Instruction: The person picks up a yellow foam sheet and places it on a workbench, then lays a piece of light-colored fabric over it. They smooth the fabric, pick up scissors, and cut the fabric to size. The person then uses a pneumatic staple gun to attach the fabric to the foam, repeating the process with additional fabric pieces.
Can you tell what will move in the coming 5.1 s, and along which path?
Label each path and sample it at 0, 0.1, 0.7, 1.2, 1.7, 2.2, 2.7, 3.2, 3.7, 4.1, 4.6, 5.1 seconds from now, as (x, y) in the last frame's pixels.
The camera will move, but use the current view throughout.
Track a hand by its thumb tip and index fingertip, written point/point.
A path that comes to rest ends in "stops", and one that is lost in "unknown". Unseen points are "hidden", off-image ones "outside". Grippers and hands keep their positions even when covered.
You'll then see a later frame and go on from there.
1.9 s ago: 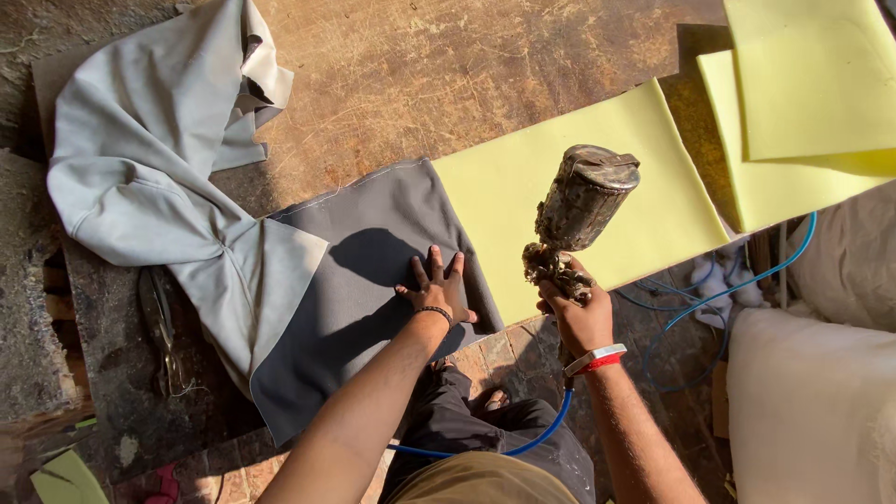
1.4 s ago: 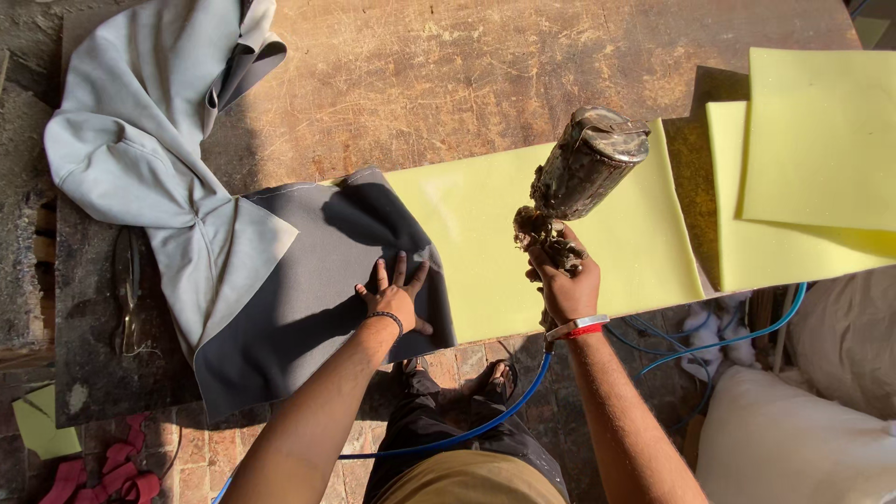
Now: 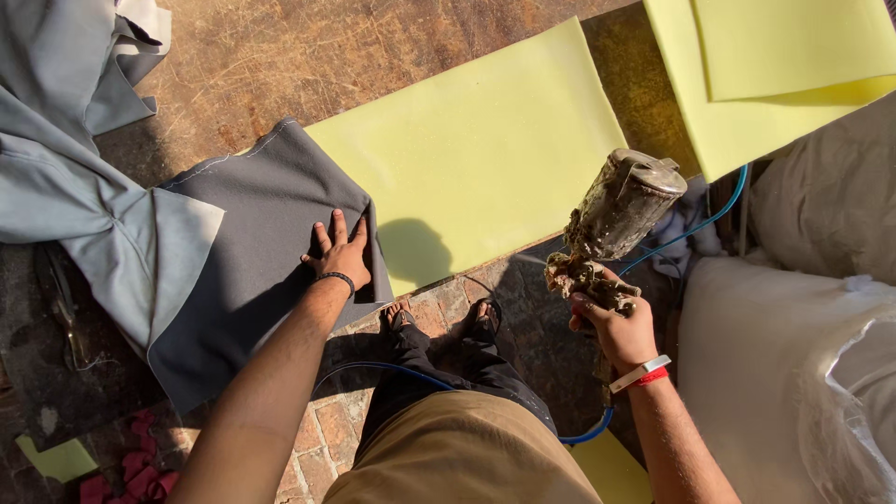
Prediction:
metal spray gun with cup: (605, 238) (556, 240) (639, 175) (703, 169) (740, 214) (337, 195) outside outside outside outside stops
light grey fabric cover with dark backing: (154, 231) (145, 233) (139, 221) (135, 215) (145, 222) (104, 216) (104, 216) (177, 212) (187, 222) (150, 228) (107, 265) (185, 252)
blue air hose: (399, 368) (388, 371) (447, 393) (502, 389) (420, 386) (177, 453) outside outside outside outside outside outside
left hand: (376, 280)/(366, 218) (364, 274)/(364, 216) (385, 282)/(366, 211) (380, 283)/(362, 213) (377, 281)/(359, 213) (377, 338)/(352, 280) (9, 390)/outside outside/(4, 331) (6, 363)/outside (205, 269)/(163, 223) (124, 139)/(140, 137) (295, 81)/(307, 74)
right hand: (576, 295)/(579, 268) (538, 300)/(537, 272) (578, 238)/(590, 217) (629, 227)/(652, 198) (668, 271)/(688, 242) (334, 280)/(333, 238) (157, 362)/(158, 333) (222, 347)/(243, 315) (203, 324)/(212, 313) (164, 342)/(154, 325) (404, 271)/(401, 264) (645, 226)/(639, 207)

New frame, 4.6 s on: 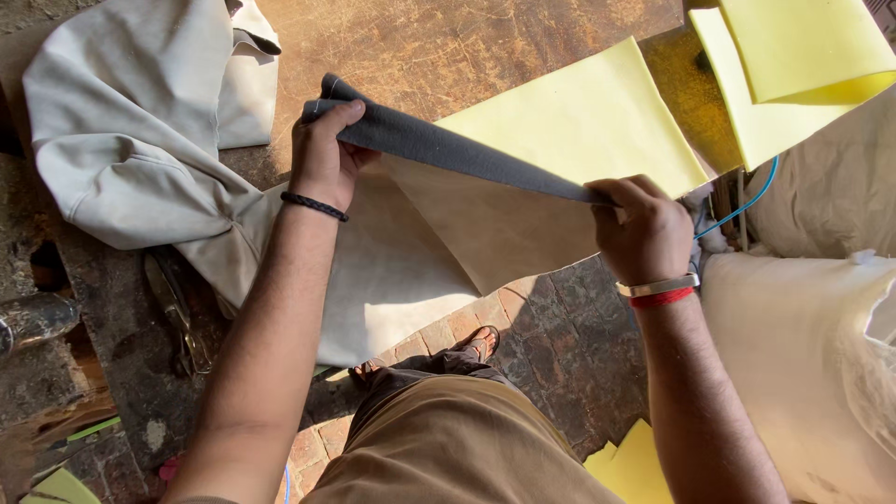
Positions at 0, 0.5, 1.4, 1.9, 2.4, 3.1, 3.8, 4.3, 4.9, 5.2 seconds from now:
light grey fabric cover with dark backing: (287, 231) (384, 208) (428, 189) (449, 206) (457, 205) (408, 215) (442, 226) (396, 222) (387, 231) (412, 226)
left hand: (355, 101)/(359, 102) (535, 39)/(531, 38) (604, 42)/(595, 40) (600, 80)/(589, 77) (604, 89)/(597, 85) (488, 217)/(443, 206) (634, 177)/(593, 154) (550, 216)/(529, 181) (519, 149)/(486, 122) (576, 129)/(559, 98)
right hand: (598, 198)/(594, 192) (782, 150)/(778, 134) (676, 176)/(680, 172) (645, 195)/(653, 193) (652, 189)/(670, 170) (644, 102)/(643, 92) (660, 120)/(657, 110) (653, 74)/(652, 68) (628, 53)/(632, 49) (622, 66)/(629, 62)

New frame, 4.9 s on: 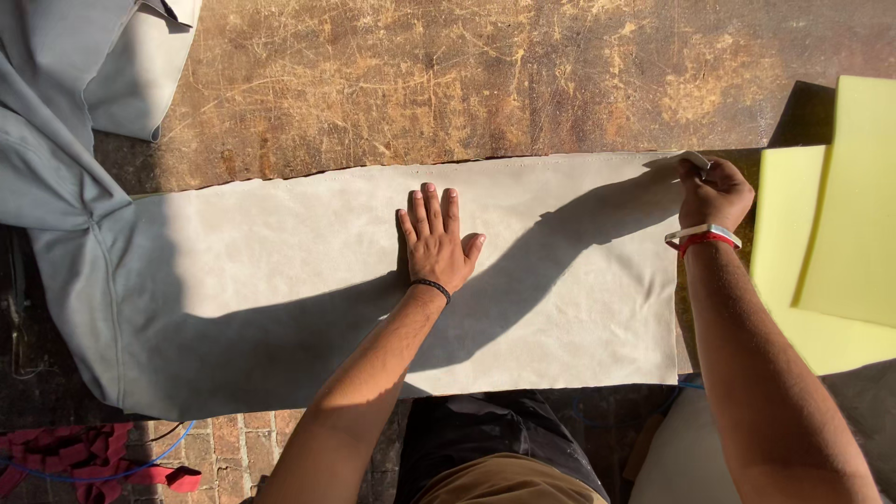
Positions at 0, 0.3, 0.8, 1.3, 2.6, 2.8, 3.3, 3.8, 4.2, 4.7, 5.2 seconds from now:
light grey fabric cover with dark backing: (280, 287) (315, 288) (324, 266) stops
left hand: (484, 235)/(456, 186) (567, 235)/(564, 186) (521, 181)/(522, 150) (500, 245)/(485, 197) (353, 299)/(312, 278) (314, 323)/(273, 308) (393, 195)/(375, 155) (396, 201)/(383, 162) (496, 284)/(483, 240) (497, 297)/(478, 255) (285, 342)/(240, 330)
right hand: (682, 161)/(689, 158) (670, 172)/(682, 169) (461, 313)/(467, 266) (520, 252)/(562, 201) (569, 307)/(599, 255) (567, 295)/(601, 245) (396, 210)/(413, 153) (560, 187)/(616, 146) (600, 179)/(664, 149) (612, 323)/(655, 285) (512, 289)/(526, 240)

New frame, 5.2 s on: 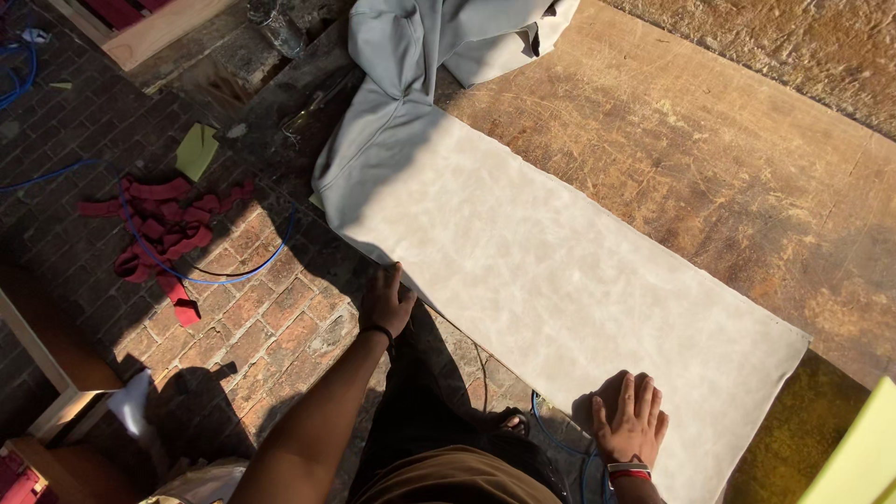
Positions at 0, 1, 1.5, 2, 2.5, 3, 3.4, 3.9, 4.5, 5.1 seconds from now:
light grey fabric cover with dark backing: (469, 203) (457, 132) (550, 176) (669, 275) (646, 275) (704, 300) (729, 312) (726, 332) (690, 320) (690, 320)
left hand: (417, 288)/(398, 257) (406, 220)/(407, 201) (467, 272)/(487, 261) (636, 443)/(675, 444) (536, 373)/(553, 353) (520, 385)/(538, 362) (516, 375)/(530, 359) (532, 362)/(543, 326) (491, 336)/(499, 330) (333, 137)/(323, 120)
right hand: (595, 394)/(632, 368) (387, 111)/(425, 60) (599, 79)/(589, 68) (818, 241)/(787, 224) (590, 264)/(619, 207) unknown

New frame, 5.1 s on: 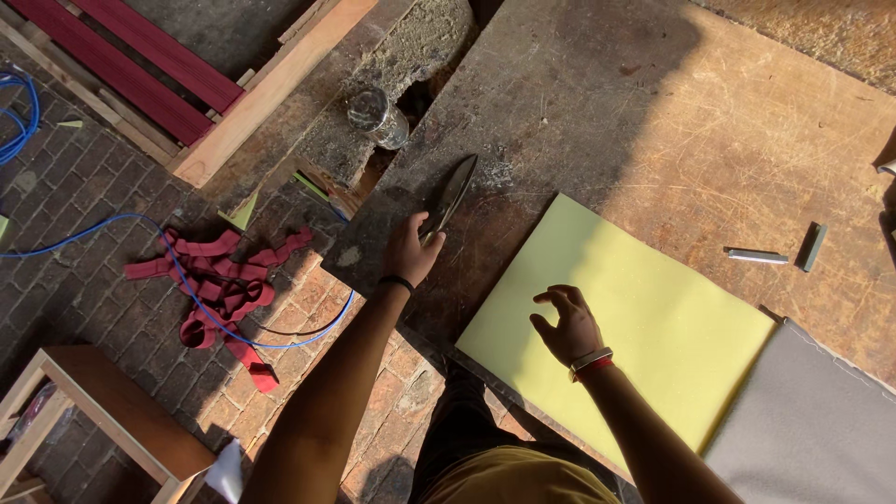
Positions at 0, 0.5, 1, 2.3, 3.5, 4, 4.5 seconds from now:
metal spray gun with cup: (379, 119) (386, 122) (325, 49) (851, 347) (688, 226) (583, 285) (714, 383)
blue air hose: (259, 344) (259, 344) (259, 344) (491, 436) (384, 455) (371, 496) (473, 457)
left hand: (441, 232)/(426, 210) (412, 136)/(358, 97) (367, 63)/(282, 5) outside/(576, 493) (501, 466)/(472, 453) (491, 501)/(464, 481) outside/(570, 499)
right hand: (535, 318)/(540, 300) (512, 324)/(518, 313) (434, 292)/(451, 254) (794, 388)/(794, 378) (644, 287)/(645, 281) (578, 350)/(571, 323) (714, 458)/(704, 420)

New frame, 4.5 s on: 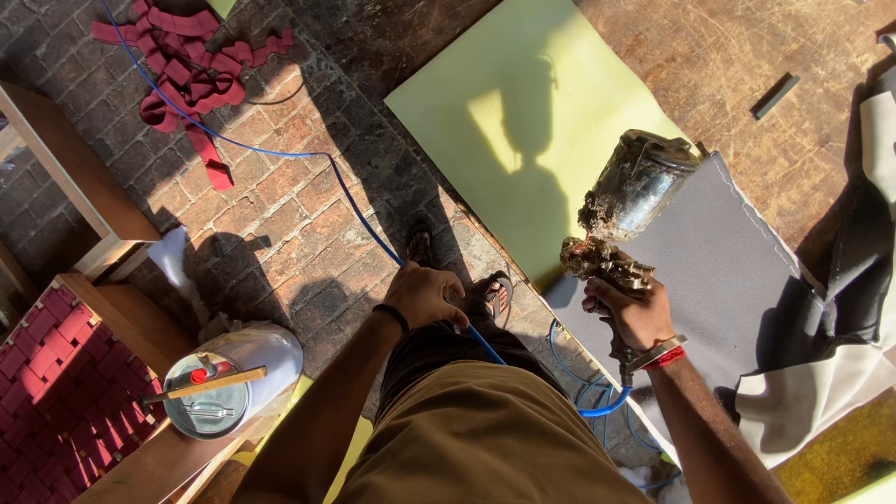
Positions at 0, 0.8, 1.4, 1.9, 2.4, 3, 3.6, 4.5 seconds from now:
metal spray gun with cup: (623, 217) (679, 100) (795, 179) (744, 100) (632, 144) (670, 2) outside outside
blue air hose: (375, 235) (345, 222) (397, 202) (362, 216) (354, 229) (289, 165) (233, 62) outside
left hand: (467, 330)/(456, 299) (452, 287)/(435, 264) (498, 299)/(484, 273) (469, 287)/(452, 268) (464, 309)/(450, 284) (400, 221)/(386, 199) (287, 103)/(293, 99) (185, 111)/(189, 109)
right hand: (596, 284)/(602, 258) (620, 186)/(626, 167) (704, 238)/(720, 215) (660, 178)/(676, 155) (603, 216)/(602, 196) (598, 102)/(634, 66) outside outside

